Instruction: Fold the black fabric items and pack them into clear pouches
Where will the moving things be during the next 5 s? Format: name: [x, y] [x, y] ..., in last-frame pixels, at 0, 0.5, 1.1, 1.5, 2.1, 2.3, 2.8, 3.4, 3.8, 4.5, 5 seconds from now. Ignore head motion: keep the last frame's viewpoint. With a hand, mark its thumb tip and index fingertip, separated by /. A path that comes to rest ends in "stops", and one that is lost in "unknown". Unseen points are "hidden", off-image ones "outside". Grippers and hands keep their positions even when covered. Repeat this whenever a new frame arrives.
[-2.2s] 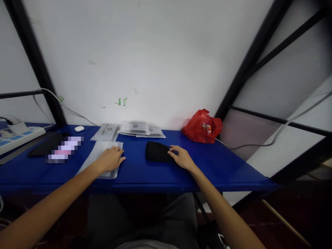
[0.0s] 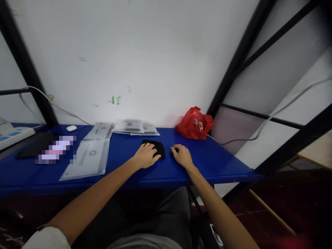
black fabric socks: [155, 148] [139, 145] [151, 155] [142, 154] [152, 153] [151, 150] [149, 150] [148, 151] [147, 149] [145, 157] [145, 150]
left hand: [160, 155]/[157, 153] [147, 156]/[145, 152] [140, 138]/[140, 141] [135, 154]/[131, 150] [135, 149]/[134, 149] [134, 148]/[133, 147] [131, 149]/[129, 145] [130, 147]/[128, 146] [129, 140]/[129, 140] [130, 158]/[130, 153] [131, 153]/[131, 149]
right hand: [172, 148]/[171, 149] [172, 148]/[170, 150] [172, 145]/[170, 145] [149, 159]/[148, 155] [167, 151]/[167, 149] [166, 149]/[164, 144] [165, 147]/[163, 146] [161, 146]/[160, 145] [163, 142]/[160, 143] [160, 151]/[158, 146] [163, 154]/[155, 146]

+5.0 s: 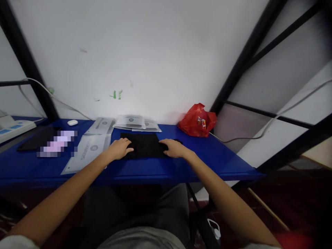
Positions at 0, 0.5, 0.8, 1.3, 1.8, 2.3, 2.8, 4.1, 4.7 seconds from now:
black fabric socks: [146, 146] [144, 144] [144, 144] [146, 156] [145, 149] [144, 148] [144, 149] [145, 150] [144, 147]
left hand: [133, 149]/[132, 145] [129, 150]/[127, 147] [130, 149]/[129, 146] [129, 147]/[128, 150] [134, 150]/[130, 142] [133, 148]/[129, 141] [132, 148]/[129, 141] [117, 157]/[123, 158] [122, 142]/[124, 141]
right hand: [165, 151]/[157, 143] [160, 148]/[158, 144] [160, 146]/[158, 142] [167, 154]/[175, 155] [153, 150]/[153, 142] [153, 149]/[153, 141] [154, 148]/[154, 143] [173, 160]/[170, 160] [166, 147]/[166, 146]

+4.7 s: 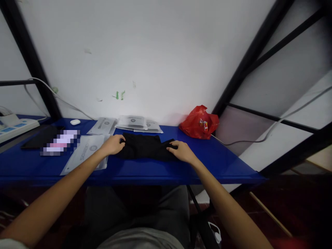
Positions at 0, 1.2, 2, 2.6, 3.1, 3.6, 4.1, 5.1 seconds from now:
black fabric socks: [146, 147] [148, 150] [149, 148] [149, 149] [135, 146] [140, 148] [133, 147] [139, 146]
left hand: [124, 143]/[125, 141] [122, 150]/[122, 153] [130, 146]/[130, 142] [129, 152]/[124, 150] [113, 131]/[111, 130] [134, 135]/[132, 133] [125, 140]/[124, 138] [127, 142]/[125, 136]
right hand: [167, 148]/[167, 147] [175, 155]/[172, 156] [160, 151]/[159, 145] [166, 149]/[164, 144] [170, 145]/[168, 139] [169, 149]/[166, 145] [135, 150]/[132, 143] [149, 144]/[145, 142]

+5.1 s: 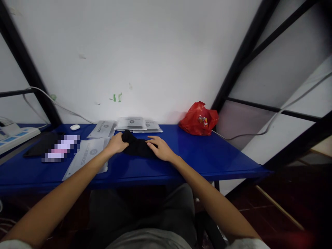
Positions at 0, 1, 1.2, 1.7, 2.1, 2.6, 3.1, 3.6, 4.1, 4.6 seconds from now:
black fabric socks: [139, 147] [149, 146] [147, 149] [143, 146] [138, 146] [143, 146] [165, 147] [174, 149] stops
clear pouch with printed logo: [88, 156] [88, 156] [88, 156] [88, 156] [78, 157] [77, 158] [121, 145] [134, 144] [133, 144] [131, 145]
left hand: [127, 144]/[125, 138] [146, 146]/[147, 140] [143, 146]/[147, 141] [127, 149]/[130, 144] [111, 151]/[109, 149] [108, 156]/[111, 157] [130, 147]/[136, 148] [133, 144]/[137, 144] [128, 149]/[130, 149] [125, 149]/[128, 148]
right hand: [149, 144]/[145, 143] [156, 148]/[152, 143] [150, 148]/[146, 143] [149, 147]/[145, 142] [139, 146]/[136, 141] [141, 146]/[140, 142] [163, 146]/[161, 139] [151, 151]/[149, 153] [139, 153]/[136, 149] [141, 154]/[138, 150]

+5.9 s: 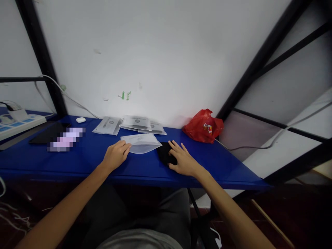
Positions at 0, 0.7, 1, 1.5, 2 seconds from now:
right hand: [170, 165]/[168, 157] [161, 159]/[164, 147] [160, 159]/[163, 147] [168, 156]/[163, 147] [175, 158]/[164, 150]

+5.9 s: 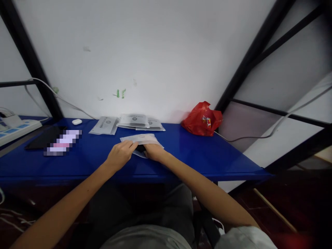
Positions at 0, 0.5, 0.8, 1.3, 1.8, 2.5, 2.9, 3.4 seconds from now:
left hand: [131, 146]/[137, 145] [131, 153]/[136, 150] [130, 160]/[136, 155] [126, 152]/[131, 155] [127, 146]/[129, 146] [134, 148]/[137, 151] [122, 143]/[125, 146] [130, 151]/[133, 152]
right hand: [143, 149]/[136, 140] [149, 157]/[145, 152] [151, 163]/[147, 157] [148, 159]/[147, 153] [142, 149]/[140, 149] [139, 150]/[136, 150] [148, 149]/[145, 149] [148, 150]/[145, 150]

